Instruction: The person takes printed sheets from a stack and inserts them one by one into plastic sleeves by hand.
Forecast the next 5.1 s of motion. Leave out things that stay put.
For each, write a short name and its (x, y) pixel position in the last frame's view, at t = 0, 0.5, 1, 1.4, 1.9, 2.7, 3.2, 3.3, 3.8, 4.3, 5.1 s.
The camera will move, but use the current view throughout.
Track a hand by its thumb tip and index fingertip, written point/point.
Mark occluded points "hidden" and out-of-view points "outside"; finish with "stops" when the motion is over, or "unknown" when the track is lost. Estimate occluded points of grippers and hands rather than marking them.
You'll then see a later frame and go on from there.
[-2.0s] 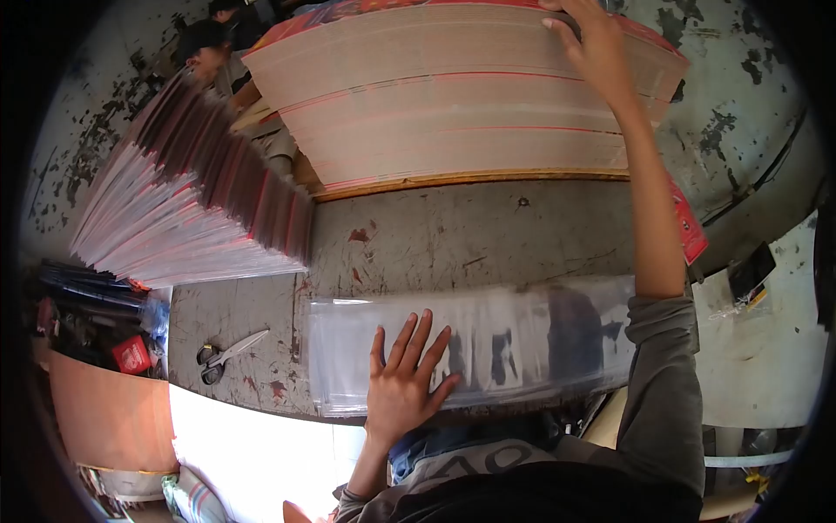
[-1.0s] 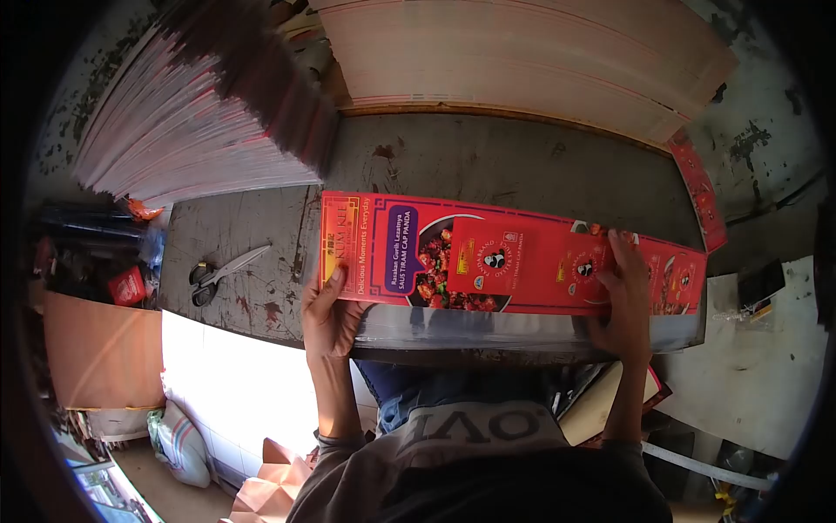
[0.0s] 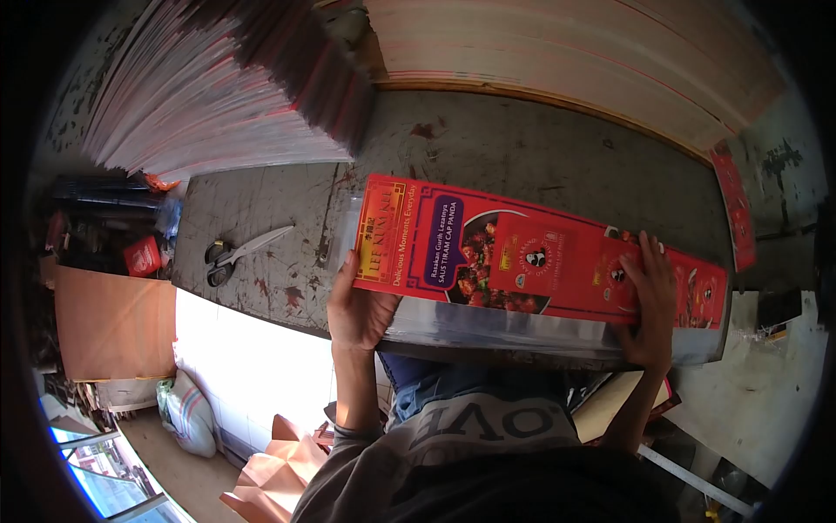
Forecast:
red printed sheet: (564, 265) (570, 268) (567, 291) (551, 312) (573, 314) (548, 275) (546, 269) stops
left hand: (342, 255)/(384, 229) (343, 270)/(369, 231) (370, 308)/(358, 265) (367, 320)/(344, 290) (368, 308)/(348, 269) (282, 277)/(273, 227) (289, 265)/(271, 219) stops
right hand: (612, 318)/(626, 255) (512, 309)/(556, 221) (554, 300)/(583, 268) (554, 318)/(582, 297) (435, 327)/(428, 284) (726, 279)/(725, 258) (727, 283)/(715, 257) (724, 283)/(717, 256) (701, 289)/(718, 257) (700, 307)/(722, 257) (703, 300)/(722, 257)

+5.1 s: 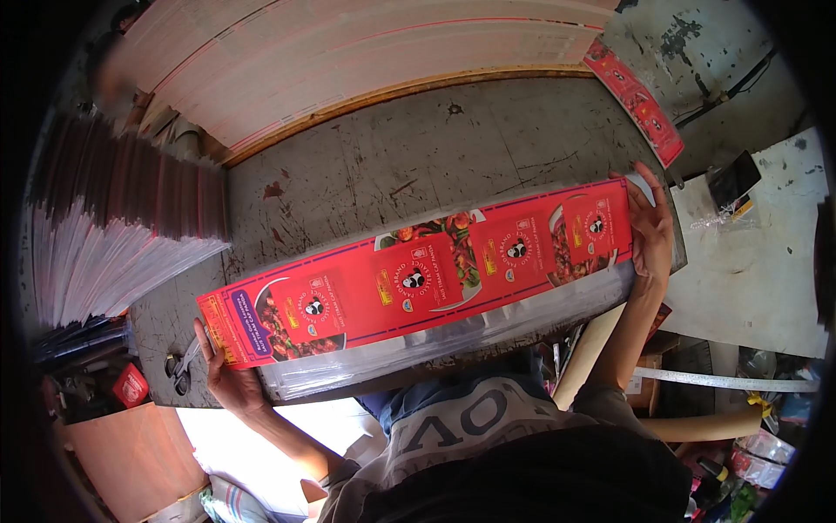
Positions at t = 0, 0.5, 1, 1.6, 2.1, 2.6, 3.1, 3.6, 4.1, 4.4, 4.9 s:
red printed sheet: (409, 277) (409, 278) (409, 275) (417, 296) (422, 296) (415, 288) (422, 290) stops
left hand: (220, 355)/(197, 320) (221, 354)/(198, 318) (220, 353)/(199, 319) (249, 356)/(230, 303) (231, 337)/(233, 307) (236, 332)/(233, 307) stops
right hand: (630, 221)/(636, 165) (628, 224)/(635, 170) (634, 207)/(642, 173) (587, 218)/(604, 182) (316, 441)/(273, 370) (398, 340)/(405, 253) (627, 210)/(646, 186) stops

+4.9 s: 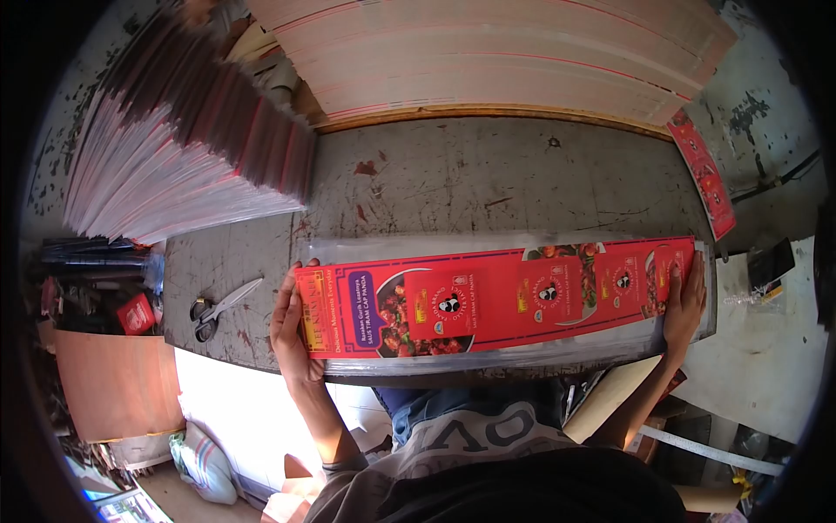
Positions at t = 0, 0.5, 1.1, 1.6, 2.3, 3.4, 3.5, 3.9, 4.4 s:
red printed sheet: (496, 299) (497, 299) (501, 299) (563, 313) (564, 313) (583, 224) (564, 216) (482, 165) (306, 225)
clear plastic sleeve: (500, 358) (500, 358) (500, 358) (500, 358) (500, 358) (500, 358) (500, 358) (514, 304) (508, 312)
black-handled scissors: (219, 307) (219, 307) (219, 307) (219, 307) (230, 290) (203, 291) stops
left hand: (293, 294)/(297, 265) (292, 293)/(296, 265) (295, 297)/(294, 267) (392, 218)/(398, 183) (231, 295)/(227, 269) (357, 289)/(358, 260) (355, 290)/(359, 269) (345, 293)/(349, 286) (353, 298)/(344, 291)

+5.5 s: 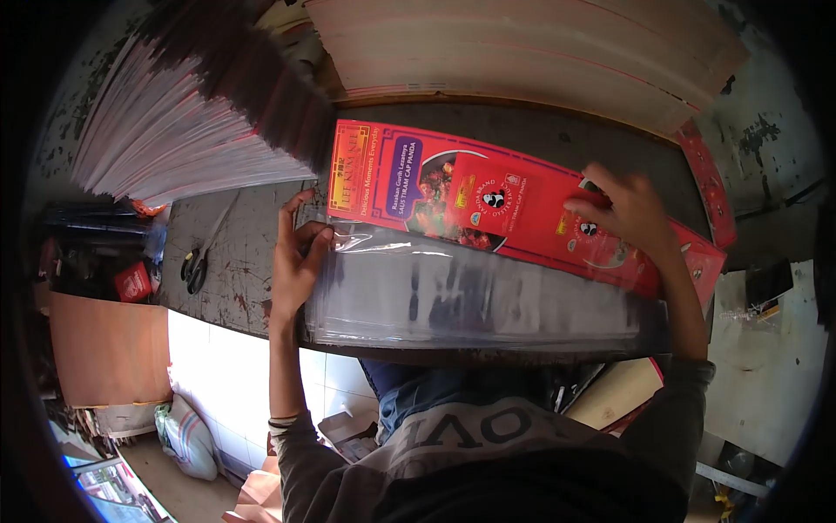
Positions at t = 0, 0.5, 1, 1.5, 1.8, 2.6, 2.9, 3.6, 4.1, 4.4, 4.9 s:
red printed sheet: (536, 212) (536, 210) (531, 231) (531, 245) (531, 245) (528, 253) (525, 274) (525, 276) (525, 280) stops
clear plastic sleeve: (496, 288) (499, 288) (501, 288) (513, 281) (517, 284) (517, 284) (518, 285) (520, 286) stops
left hand: (329, 233)/(310, 196) (326, 227)/(315, 203) (324, 228)/(314, 207) (324, 227)/(312, 205) (374, 222)/(373, 179) (361, 220)/(363, 189) (359, 226)/(356, 202) (367, 234)/(358, 220) (373, 231)/(356, 221) stops
right hand: (571, 208)/(592, 185) (567, 205)/(589, 183) (563, 221)/(582, 200) (610, 211)/(608, 174) (665, 271)/(682, 235) (674, 260)/(689, 236) (671, 263)/(690, 243) (670, 268)/(692, 244) (675, 262)/(692, 251) (672, 263)/(693, 255) (667, 269)/(685, 251)

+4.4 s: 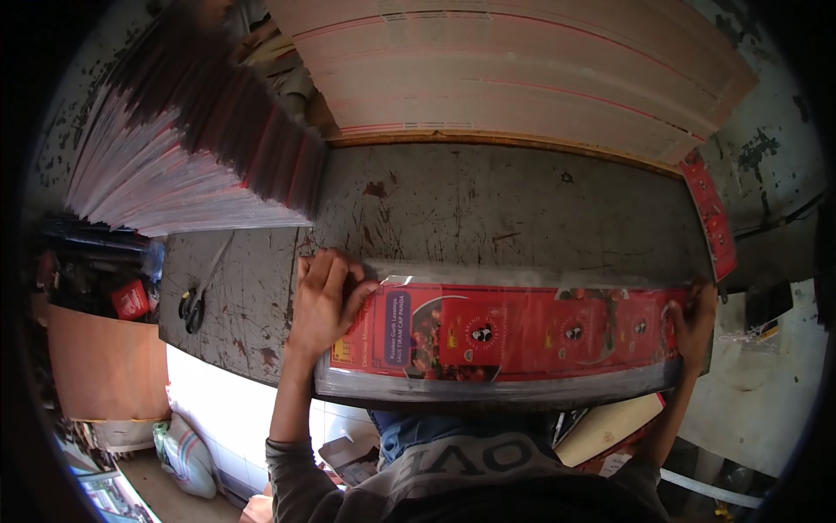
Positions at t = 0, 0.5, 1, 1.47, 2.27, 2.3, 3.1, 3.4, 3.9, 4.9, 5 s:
red printed sheet: (525, 333) (526, 334) (525, 335) (526, 336) (528, 336) (529, 335) (530, 347) (528, 378) (529, 395) (521, 185) (515, 183)
clear plastic sleeve: (521, 333) (523, 333) (521, 334) (523, 334) (525, 334) (525, 333) (526, 352) (525, 381) (527, 395) (523, 188) (516, 186)
left hand: (371, 284)/(353, 277) (373, 289)/(356, 279) (372, 287)/(357, 280) (372, 285)/(361, 278) (376, 285)/(363, 278) (377, 286)/(364, 278) (350, 290)/(329, 280) (323, 360)/(310, 308) (335, 417)/(360, 381) (387, 220)/(383, 175) (385, 221)/(381, 177)
right hand: (673, 302)/(694, 293) (667, 308)/(686, 289) (668, 303)/(687, 295) (668, 300)/(689, 293) (672, 299)/(689, 294) (672, 299)/(688, 294) (693, 303)/(705, 300) (710, 354)/(718, 349) (739, 320)/(745, 317) (652, 154)/(656, 153) (666, 156)/(674, 152)

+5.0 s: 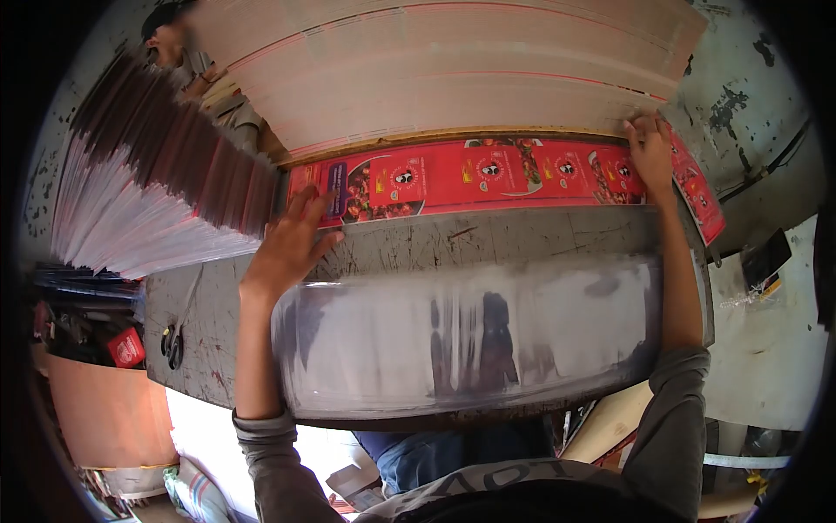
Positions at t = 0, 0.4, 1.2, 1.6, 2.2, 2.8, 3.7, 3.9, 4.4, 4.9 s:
red printed sheet: (457, 174) (460, 174) (454, 178) (443, 188) (443, 169) stops
clear plastic sleeve: (457, 177) (459, 175) (455, 179) (448, 184) (452, 157) stops
red printed sheet: hidden hidden hidden hidden outside (499, 227) (480, 232) (477, 234) (499, 232) (500, 233)
left hand: (337, 236)/(328, 193) (339, 233)/(332, 189) (342, 232)/(334, 188) (342, 232)/(331, 189) (343, 234)/(332, 189) (212, 209)/(276, 170) (219, 212)/(283, 165) (203, 223)/(278, 164) (269, 213)/(298, 184) (283, 226)/(302, 193)
right hand: (627, 124)/(636, 119) (640, 143)/(641, 142) (639, 119)/(644, 117) outside outside (592, 242)/(583, 218) (571, 256)/(544, 234) (571, 256)/(543, 235) (565, 262)/(545, 241) (564, 264)/(543, 243)

